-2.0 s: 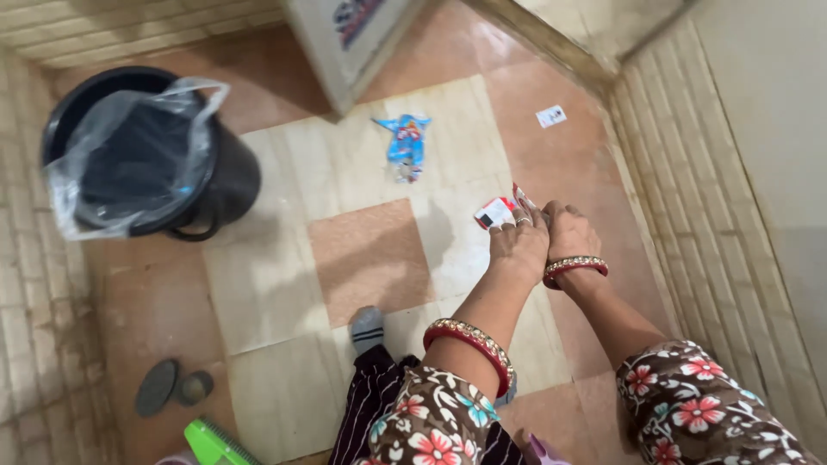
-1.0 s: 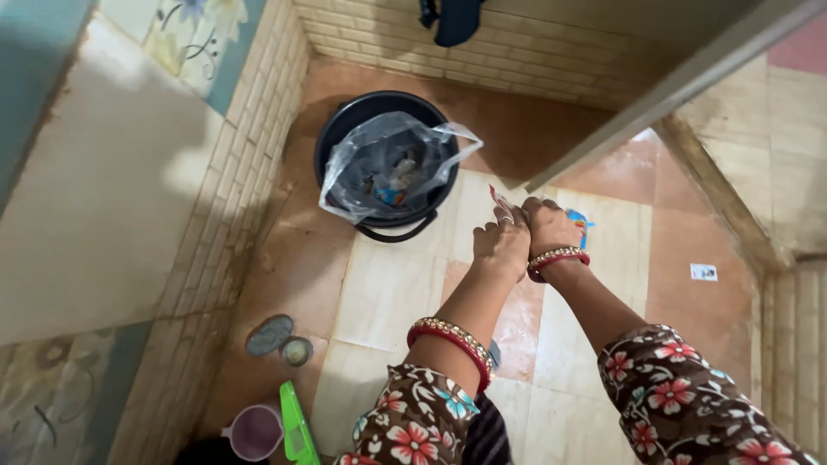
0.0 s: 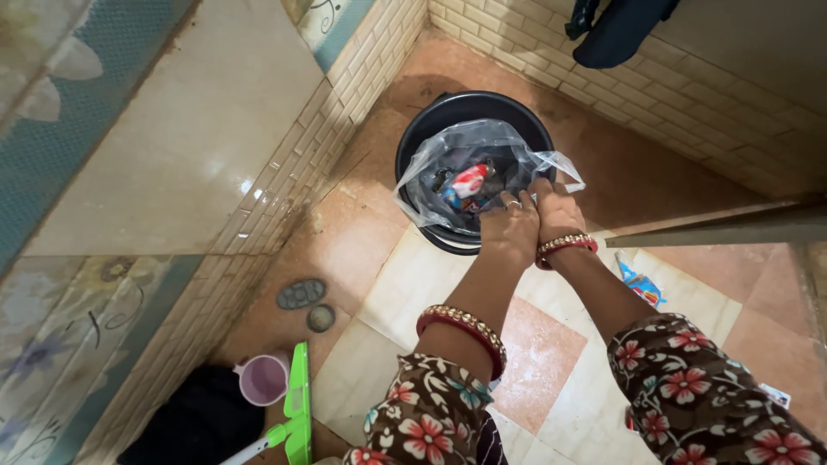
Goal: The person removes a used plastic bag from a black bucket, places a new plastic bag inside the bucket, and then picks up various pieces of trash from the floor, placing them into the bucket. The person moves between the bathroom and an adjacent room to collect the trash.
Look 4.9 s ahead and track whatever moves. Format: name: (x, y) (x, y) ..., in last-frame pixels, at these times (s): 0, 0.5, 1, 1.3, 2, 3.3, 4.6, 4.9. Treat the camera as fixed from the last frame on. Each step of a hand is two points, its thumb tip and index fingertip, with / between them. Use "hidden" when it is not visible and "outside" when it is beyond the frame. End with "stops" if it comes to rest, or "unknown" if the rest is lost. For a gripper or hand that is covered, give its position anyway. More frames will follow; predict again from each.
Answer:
red and white packet with black patch: (662, 430) (662, 430) (662, 430) (662, 430) (662, 430) hidden (615, 338) (567, 273)
left hand: (532, 245)/(519, 188) (581, 309)/(584, 252) (652, 404)/(673, 363) outside/(719, 430) outside/(691, 450) (631, 432)/(638, 407) (636, 390)/(641, 346) (589, 326)/(589, 280)
right hand: (523, 205)/(533, 191) (584, 269)/(599, 258) (672, 376)/(684, 374) (714, 437)/(722, 436) outside/(707, 458) (637, 421)/(652, 417) (645, 380)/(652, 382) (601, 299)/(608, 305)

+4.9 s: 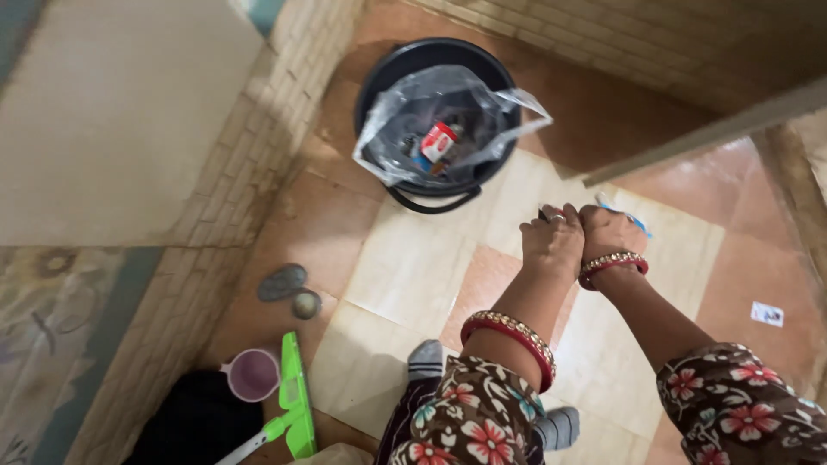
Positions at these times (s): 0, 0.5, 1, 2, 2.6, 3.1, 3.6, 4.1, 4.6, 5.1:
red and white packet with black patch: (544, 214) (488, 119) (435, 139) stops
left hand: (568, 253)/(562, 208) (501, 159)/(487, 109) (539, 201)/(531, 150) (806, 382)/(824, 335) outside outside (802, 350)/(806, 319) (753, 329)/(754, 306) (747, 333)/(746, 307) (806, 337)/(806, 304)
right hand: (576, 224)/(584, 230) (493, 112)/(508, 107) (538, 154)/(551, 153) outside outside outside (811, 331)/(816, 328) (758, 316)/(768, 307) (745, 318)/(747, 318) (814, 323)/(814, 320)

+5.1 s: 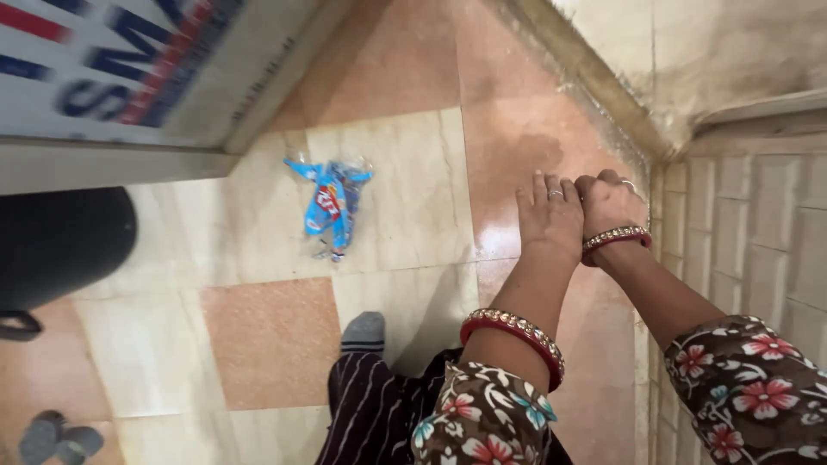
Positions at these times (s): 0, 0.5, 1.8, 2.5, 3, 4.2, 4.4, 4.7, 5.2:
blue plastic wrapper: (331, 203) (331, 203) (331, 203) (331, 203) (331, 203) (331, 203) (331, 203) (332, 199) (267, 231)
left hand: (572, 224)/(564, 175) (599, 234)/(605, 169) (113, 338)/(53, 289) outside outside (345, 248)/(316, 223) (359, 238)/(338, 219) (361, 234)/(341, 217) (320, 277)/(290, 246)
right hand: (574, 200)/(579, 193) (619, 195)/(622, 183) (67, 318)/(78, 291) outside outside (317, 236)/(318, 218) (332, 228)/(327, 202) (352, 219)/(353, 207) (307, 249)/(313, 240)

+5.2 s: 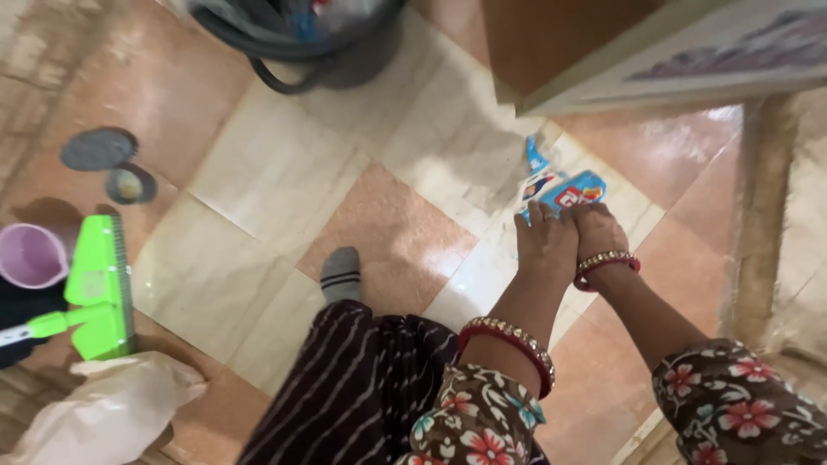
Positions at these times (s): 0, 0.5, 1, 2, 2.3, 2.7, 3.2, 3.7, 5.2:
blue plastic wrapper: (566, 191) (532, 121) outside outside outside stops
left hand: (570, 250)/(558, 211) (539, 200)/(526, 125) outside outside outside outside outside (101, 25)/outside (195, 59)/(168, 57)
right hand: (566, 223)/(569, 219) (540, 160)/(546, 151) outside outside outside outside outside (168, 22)/outside (194, 54)/(191, 47)

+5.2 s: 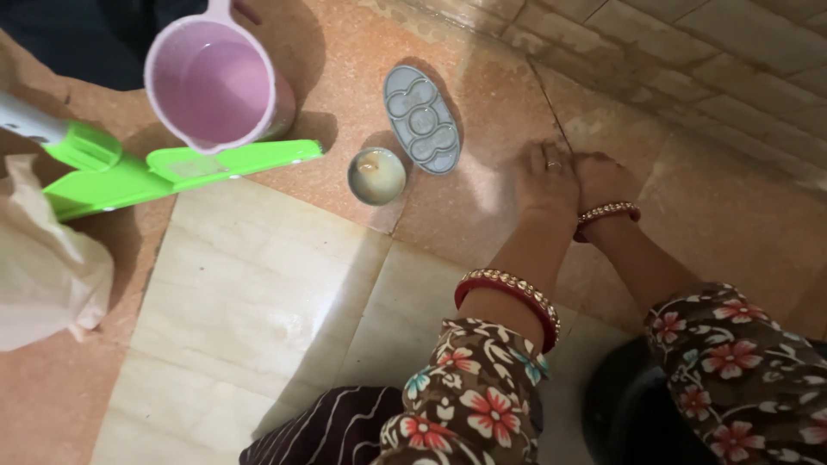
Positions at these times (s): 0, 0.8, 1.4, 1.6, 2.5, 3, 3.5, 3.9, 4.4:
thin brown stick: (550, 107) (560, 145) (659, 197) (749, 186) hidden hidden hidden hidden hidden
left hand: (565, 192)/(558, 148) (556, 215)/(550, 162) (604, 299)/(601, 215) (677, 373)/(686, 264) unknown
right hand: (569, 182)/(576, 175) (565, 187)/(575, 187) (606, 231)/(653, 221) (676, 286)/(683, 282) unknown

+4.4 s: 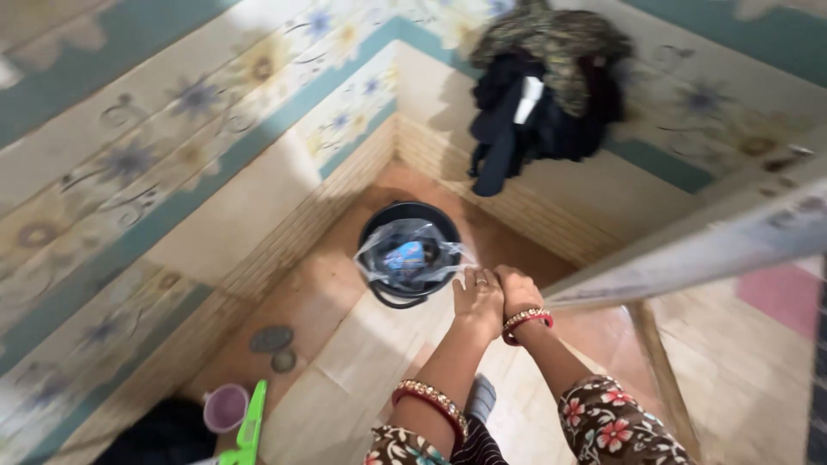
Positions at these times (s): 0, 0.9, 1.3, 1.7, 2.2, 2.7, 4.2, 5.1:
left hand: (494, 315)/(485, 268) (732, 412)/(747, 363) outside outside outside outside outside outside
right hand: (492, 279)/(495, 277) (763, 379)/(765, 380) outside outside outside outside outside outside

